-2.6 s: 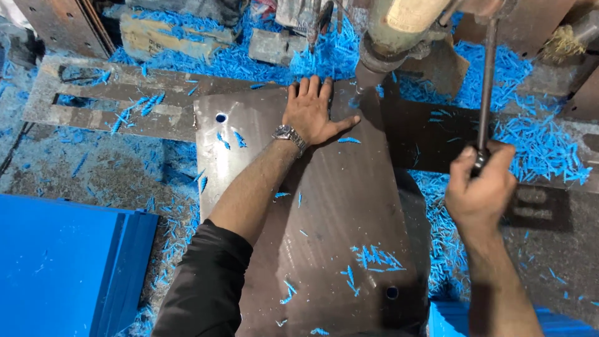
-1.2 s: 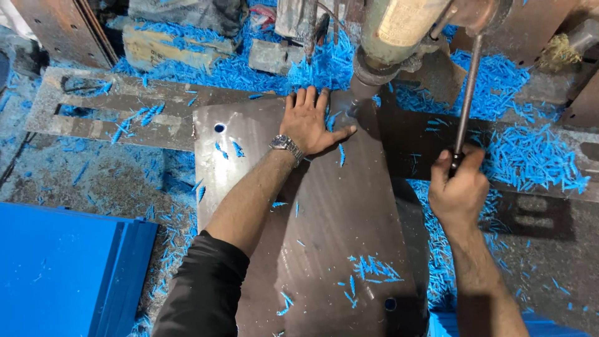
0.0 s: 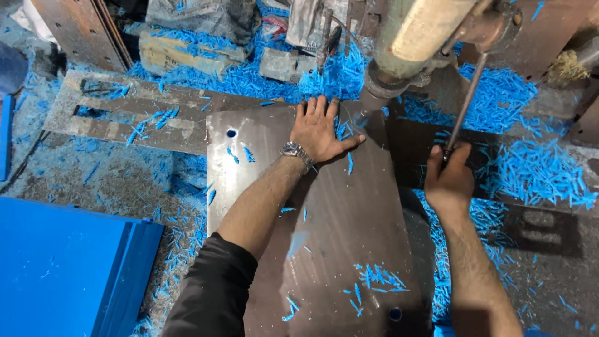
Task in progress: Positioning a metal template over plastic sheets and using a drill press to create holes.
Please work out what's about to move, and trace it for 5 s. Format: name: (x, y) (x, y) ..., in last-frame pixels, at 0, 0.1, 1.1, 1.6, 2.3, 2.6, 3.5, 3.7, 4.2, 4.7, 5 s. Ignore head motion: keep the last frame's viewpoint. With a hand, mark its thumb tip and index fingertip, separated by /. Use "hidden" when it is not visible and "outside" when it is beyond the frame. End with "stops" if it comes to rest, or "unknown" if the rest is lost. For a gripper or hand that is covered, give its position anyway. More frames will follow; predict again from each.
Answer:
drill press feed lever: (467, 105) (466, 106) (461, 100) (458, 97) (458, 84) (456, 82) (449, 73) (449, 73) (445, 68) (449, 65) (447, 63)
right hand: (435, 151)/(449, 149) (434, 150)/(449, 147) (430, 133)/(444, 130) (430, 125)/(444, 122) (427, 108)/(443, 107) (425, 103)/(447, 100) (425, 86)/(453, 79) (425, 87)/(452, 78) (428, 81)/(456, 65) (427, 73)/(455, 54) (447, 55)/(444, 46)

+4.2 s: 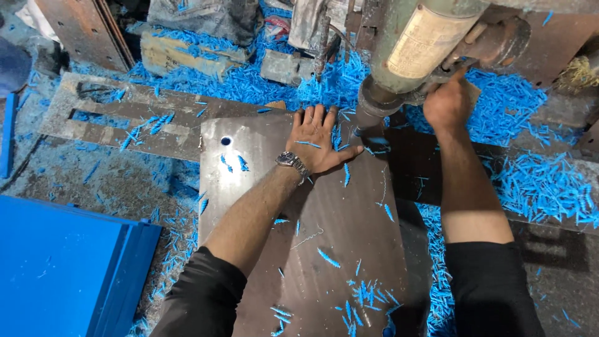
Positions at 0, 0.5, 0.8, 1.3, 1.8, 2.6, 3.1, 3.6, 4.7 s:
brown metal template plate: (305, 242) (309, 240) (310, 241) (310, 237) (310, 237) (305, 245) (311, 240) (311, 238) (303, 272)
drill press feed lever: (451, 73) (456, 69) (453, 68) (457, 68) (470, 56) (477, 113) stops
left hand: (360, 149)/(333, 102) (364, 150)/(337, 105) (364, 150)/(335, 105) (364, 149)/(336, 101) (361, 149)/(333, 104) (362, 151)/(333, 110) (319, 117)/(303, 97) (271, 133)/(252, 122) (180, 235)/(154, 246)
right hand: (434, 86)/(463, 69) (433, 77)/(462, 58) (453, 59)/(451, 49) (470, 59)/(456, 47) (456, 50)/(447, 42) outside (423, 301)/(413, 293) outside (414, 311)/(404, 315)

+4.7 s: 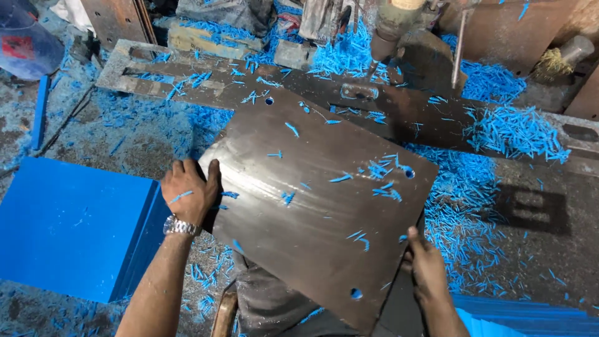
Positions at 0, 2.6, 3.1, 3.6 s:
brown metal template plate: (316, 198) outside outside outside
left hand: (215, 162)/(192, 172) (553, 210)/(519, 218) (464, 209)/(448, 206) (352, 200)/(354, 194)

